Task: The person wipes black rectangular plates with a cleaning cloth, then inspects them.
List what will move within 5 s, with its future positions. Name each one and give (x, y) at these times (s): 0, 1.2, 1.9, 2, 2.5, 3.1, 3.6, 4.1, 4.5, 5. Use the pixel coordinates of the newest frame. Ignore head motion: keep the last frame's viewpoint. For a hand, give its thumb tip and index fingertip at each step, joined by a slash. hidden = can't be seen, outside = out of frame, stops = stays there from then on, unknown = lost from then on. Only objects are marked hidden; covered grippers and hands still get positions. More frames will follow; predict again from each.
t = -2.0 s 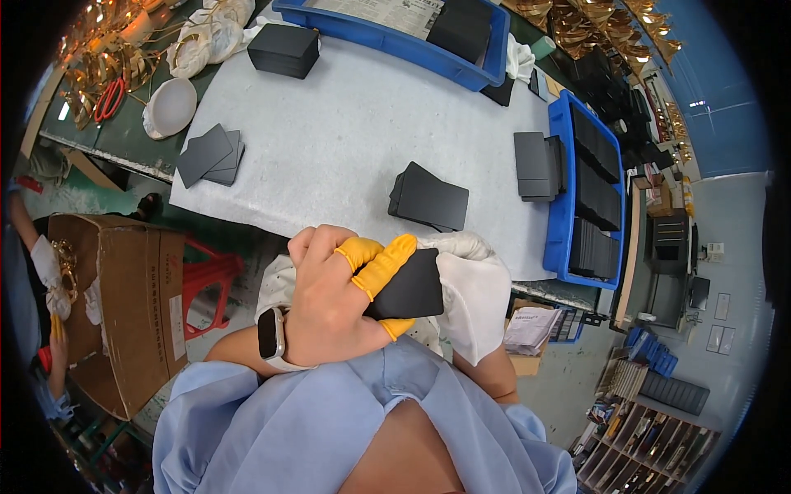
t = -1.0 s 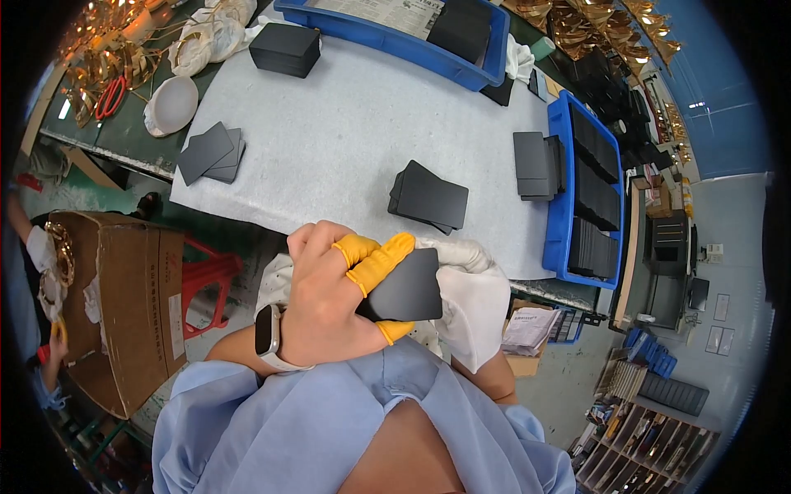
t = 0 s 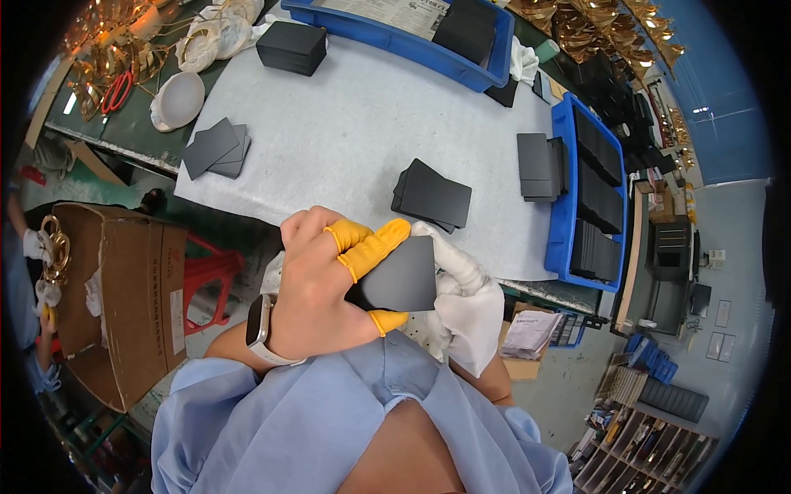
black rectangular plate: (397, 275) (396, 265) (415, 294) (412, 288) (420, 313) (409, 308) (406, 315) (407, 316) (392, 284) (385, 288)
white cleaning cloth: (471, 319) (476, 302) (498, 276) (501, 293) (495, 291) (502, 306) (495, 309) (496, 306) (488, 314) (475, 319)
left hand: (379, 289)/(396, 225) (377, 278)/(391, 216) (394, 302)/(419, 246) (393, 296)/(415, 240) (393, 318)/(425, 266) (382, 313)/(411, 261) (381, 321)/(408, 270) (384, 322)/(409, 269) (398, 298)/(383, 233) (381, 301)/(375, 236)
right hand: (424, 301)/(412, 221) (421, 268)/(417, 265) (468, 220)/(459, 226) (468, 245)/(457, 239) (462, 240)/(452, 232) (439, 283)/(427, 267) (430, 278)/(419, 268) (435, 273)/(420, 269) (438, 294)/(428, 287) (409, 298)/(395, 283)

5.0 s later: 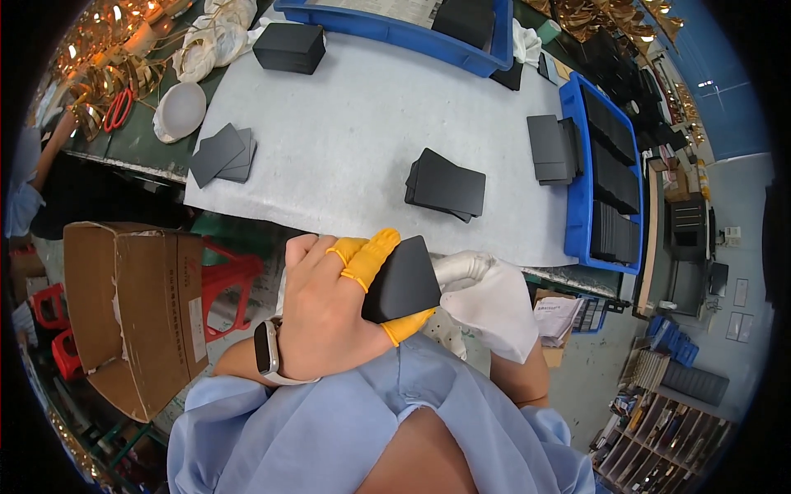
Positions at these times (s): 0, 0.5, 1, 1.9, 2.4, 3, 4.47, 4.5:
white cleaning cloth: (497, 309) (488, 313) (480, 313) (483, 329) (482, 330) (478, 326) stops
left hand: (399, 295)/(388, 229) (400, 304)/(385, 239) (399, 306)/(386, 240) (400, 313)/(388, 246) (397, 311)/(389, 245) (398, 308)/(388, 242) (391, 303)/(385, 239) (391, 303)/(387, 239)
right hand: (428, 290)/(412, 275) (426, 286)/(418, 276) (419, 282)/(410, 279) (423, 299)/(415, 285) (420, 312)/(407, 288) (421, 298)/(408, 282) (425, 294)/(398, 277) (426, 292)/(400, 276)

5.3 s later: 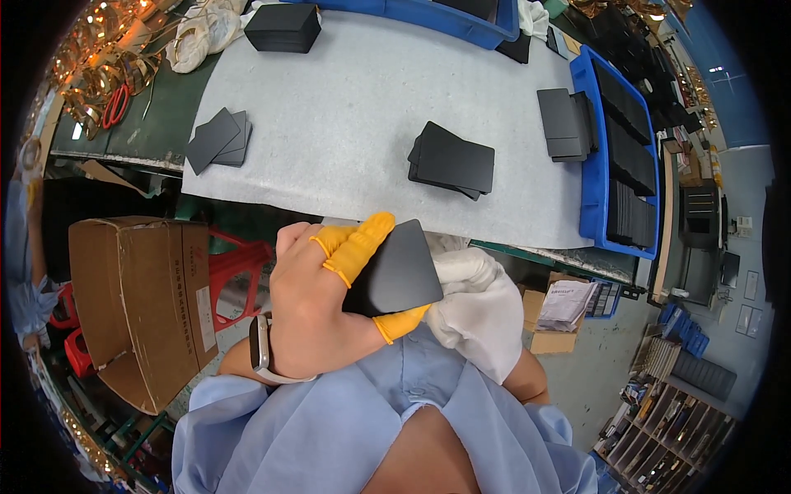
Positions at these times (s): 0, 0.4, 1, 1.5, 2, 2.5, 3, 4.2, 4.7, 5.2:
black rectangular plate: (397, 270) (398, 270) (399, 276) (399, 280) (398, 281) (400, 286) (418, 313) (420, 303) stops
white cleaning cloth: (486, 320) (487, 318) (482, 307) (484, 316) (483, 320) (481, 316) (484, 296) (491, 307) (490, 314) (486, 309)
left hand: (397, 290)/(383, 213) (392, 289)/(381, 211) (394, 291)/(389, 218) (397, 290)/(386, 225) (396, 290)/(386, 224) (395, 299)/(389, 231) (403, 320)/(416, 262) (404, 314)/(417, 253) stops
right hand: (427, 298)/(394, 265) (430, 292)/(396, 271) (422, 264)/(427, 269) (427, 286)/(424, 279) (428, 303)/(401, 286) (424, 286)/(424, 280) (430, 251)/(428, 252) (438, 258)/(424, 247) (436, 272)/(410, 247) (435, 263)/(415, 243)

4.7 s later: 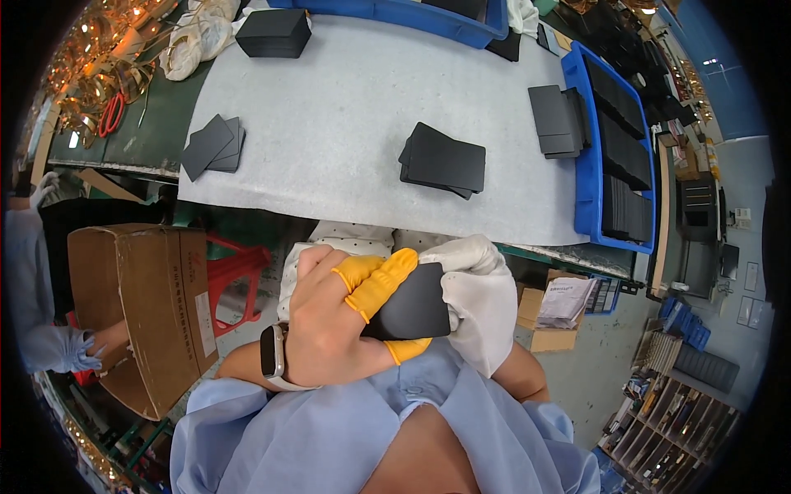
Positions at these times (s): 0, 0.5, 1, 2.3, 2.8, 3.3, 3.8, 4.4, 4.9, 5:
right hand: (428, 272)/(402, 247) (427, 263)/(406, 244) (426, 259)/(418, 252) (421, 261)/(411, 255) (421, 268)/(412, 259) (424, 271)/(413, 252) (422, 257)/(415, 247) (421, 272)/(412, 258) (423, 255)/(417, 245) (423, 253)/(415, 243)

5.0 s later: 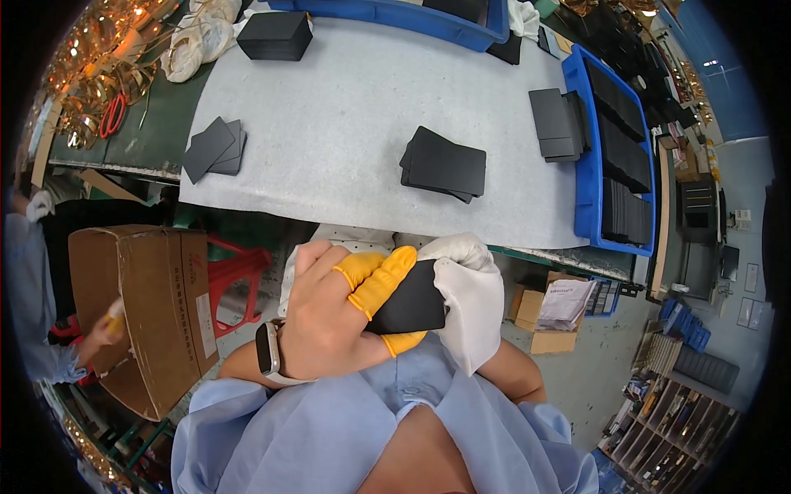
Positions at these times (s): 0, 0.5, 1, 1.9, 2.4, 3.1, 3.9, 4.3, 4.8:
left hand: (392, 310)/(402, 251) (397, 312)/(405, 252) (397, 312)/(407, 251) (399, 311)/(401, 248) (399, 310)/(399, 244) (398, 312)/(399, 245) (390, 307)/(391, 249) stops
right hand: (424, 257)/(417, 247) (423, 275)/(417, 260) (424, 257)/(416, 246) (418, 280)/(413, 258) (421, 289)/(405, 255) (418, 248)/(409, 240) (417, 277)/(406, 251) (412, 287)/(391, 242) (417, 273)/(401, 243)

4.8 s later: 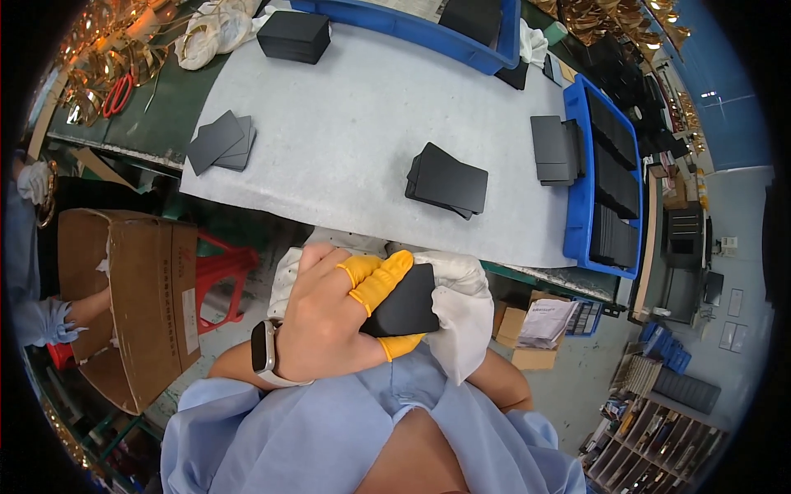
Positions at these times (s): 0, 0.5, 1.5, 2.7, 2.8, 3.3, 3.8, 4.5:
black rectangular plate: (403, 303) (406, 303) (394, 291) (391, 320) (391, 325) (379, 357) (363, 369) (359, 384)
white cleaning cloth: (463, 322) (465, 322) (492, 314) (471, 342) (469, 348) (455, 357) (470, 355) (455, 363)
left hand: (395, 319)/(395, 258) (398, 323)/(397, 258) (394, 309)/(390, 238) (388, 332)/(389, 274) (388, 336)/(390, 281) (375, 364)/(380, 323) (362, 374)/(369, 330) (341, 386)/(382, 350)
right hand: (419, 282)/(404, 253) (424, 282)/(413, 256) (446, 285)/(439, 274) (414, 304)/(420, 303) (414, 310)/(422, 309) (395, 325)/(400, 324) (426, 330)/(416, 320) (386, 382)/(392, 364)

